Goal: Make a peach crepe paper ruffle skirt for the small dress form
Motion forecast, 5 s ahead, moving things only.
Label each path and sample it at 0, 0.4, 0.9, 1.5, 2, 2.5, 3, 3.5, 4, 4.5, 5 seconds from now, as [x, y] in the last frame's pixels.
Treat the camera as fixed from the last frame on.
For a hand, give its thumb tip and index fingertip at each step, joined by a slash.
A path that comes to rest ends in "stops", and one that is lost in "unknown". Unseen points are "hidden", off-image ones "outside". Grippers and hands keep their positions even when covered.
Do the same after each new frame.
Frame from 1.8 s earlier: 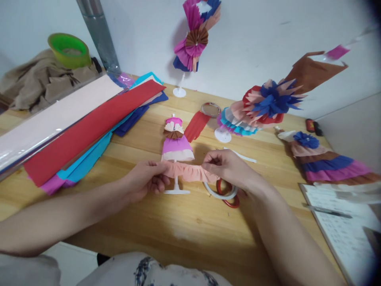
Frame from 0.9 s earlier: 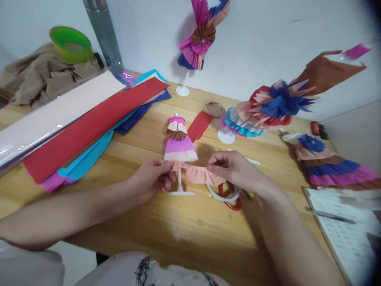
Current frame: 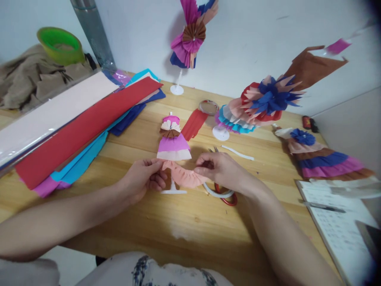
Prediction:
peach crepe paper ruffle: [183, 176] [188, 170] [190, 172] [191, 172] [182, 174] [179, 171] [180, 172] [181, 174] [181, 171] [178, 168] [175, 165]
left hand: [162, 162]/[166, 170] [163, 163]/[167, 168] [166, 162]/[168, 170] [167, 162]/[167, 171] [165, 163]/[165, 172] [162, 164]/[166, 171] [168, 163]/[171, 168] [172, 164]/[175, 171] [166, 162]/[171, 165] [167, 160]/[172, 161] [162, 161]/[167, 162]
right hand: [196, 169]/[199, 172] [200, 167]/[205, 165] [209, 166]/[207, 167] [207, 169]/[207, 169] [206, 153]/[205, 153] [180, 151]/[175, 155] [181, 152]/[177, 155] [181, 152]/[177, 155] stops

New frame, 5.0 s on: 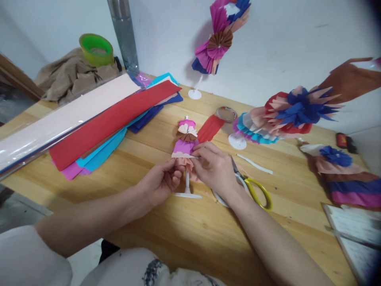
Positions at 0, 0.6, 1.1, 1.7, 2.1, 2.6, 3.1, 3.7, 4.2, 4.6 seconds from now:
right hand: [196, 157]/[191, 160] [197, 163]/[191, 160] [186, 168]/[178, 146] [190, 165]/[183, 145] [196, 162]/[188, 143] [190, 168]/[181, 145] [189, 169]/[179, 146] [188, 170]/[178, 147] [182, 174]/[174, 149] [186, 172]/[178, 147]

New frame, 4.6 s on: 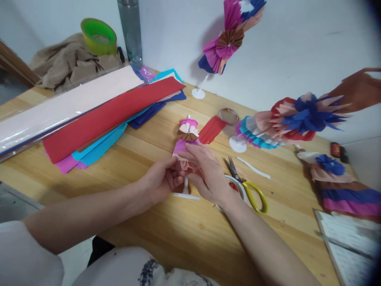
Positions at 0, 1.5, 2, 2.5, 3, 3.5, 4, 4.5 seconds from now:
peach crepe paper ruffle: [185, 164] [190, 169] [188, 168] [192, 170] [197, 170] [191, 168] [189, 166] [185, 169]
small dress form with magenta paper dress: [185, 148] [186, 149] [185, 148] [189, 149] [191, 150] [193, 150] [189, 148] [185, 145]
left hand: [177, 159]/[183, 163] [179, 164]/[187, 170] [180, 165]/[187, 172] [174, 162]/[180, 166] [174, 160]/[181, 165] [174, 152]/[165, 181] [179, 186]/[176, 197] [168, 188]/[169, 193]
right hand: [187, 171]/[181, 145] [204, 155]/[193, 148] [192, 174]/[183, 161] [210, 164]/[196, 148] [266, 155]/[256, 151] [210, 170]/[214, 176] [208, 169]/[208, 170] [199, 167]/[201, 166]

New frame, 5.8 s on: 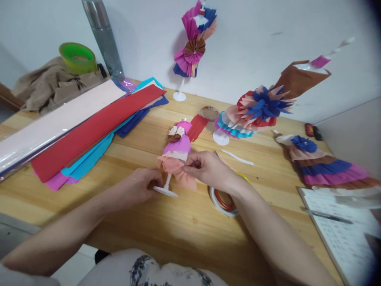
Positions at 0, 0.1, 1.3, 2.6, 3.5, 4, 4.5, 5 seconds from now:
peach crepe paper ruffle: [177, 171] [177, 170] [173, 171] [171, 173] [171, 166] [172, 167] [171, 168] [171, 170]
left hand: [157, 194]/[158, 193] [159, 199]/[164, 194] [155, 192]/[156, 193] [158, 157]/[155, 164] [159, 157]/[157, 166] [161, 160]/[155, 164] [160, 158]/[155, 165] [159, 169]/[163, 170]
right hand: [183, 168]/[189, 174] [183, 168]/[190, 176] [183, 171]/[180, 178] [168, 166]/[164, 173] [176, 156]/[170, 170] [176, 156]/[170, 173] [174, 161]/[172, 168] [174, 162]/[176, 168]

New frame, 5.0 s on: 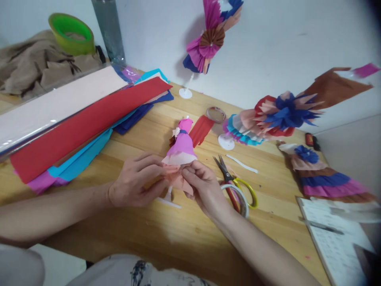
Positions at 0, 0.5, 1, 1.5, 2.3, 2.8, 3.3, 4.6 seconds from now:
peach crepe paper ruffle: [178, 177] [182, 180] [180, 179] [178, 177] [183, 173] [186, 173] [187, 172] [188, 163]
small dress form with magenta paper dress: [182, 148] [186, 146] [186, 145] [185, 145] [189, 145] stops
left hand: [165, 176]/[170, 178] [172, 171]/[181, 167] [173, 172]/[178, 170] [171, 169]/[177, 171] [179, 173]/[185, 172] [179, 167]/[182, 170] [177, 163]/[186, 166] [177, 165]/[193, 163]
right hand: [181, 169]/[182, 174] [185, 169]/[180, 168] [188, 167]/[186, 179] [189, 167]/[192, 172] [190, 157]/[187, 164] [189, 160]/[189, 165] [190, 158]/[185, 162] [186, 191]/[182, 194]

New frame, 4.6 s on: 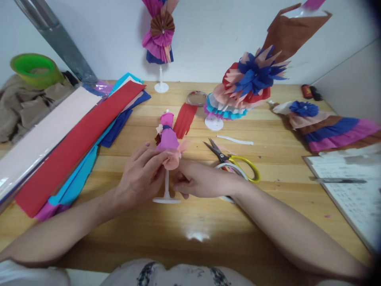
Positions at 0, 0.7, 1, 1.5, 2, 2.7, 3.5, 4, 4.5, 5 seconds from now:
peach crepe paper ruffle: [173, 159] [172, 163] [170, 164] [171, 168] [170, 169] [166, 171] [162, 171] [162, 168] [169, 172] [167, 172]
small dress form with magenta paper dress: [168, 140] [168, 141] [165, 142] [163, 144] [162, 147] stops
left hand: [161, 164]/[174, 158] [158, 167]/[159, 152] [156, 171]/[159, 156] [155, 174]/[159, 154] [150, 182]/[154, 156] [146, 166]/[151, 167] [148, 167]/[155, 166] [155, 172]/[160, 178] stops
right hand: [179, 187]/[176, 190] [175, 188]/[167, 180] [180, 168]/[183, 166] [184, 159]/[175, 162] [175, 160]/[178, 163] [177, 163]/[174, 166] [168, 164]/[164, 162] [164, 160]/[160, 167] [167, 159]/[167, 165] [167, 157]/[168, 162]

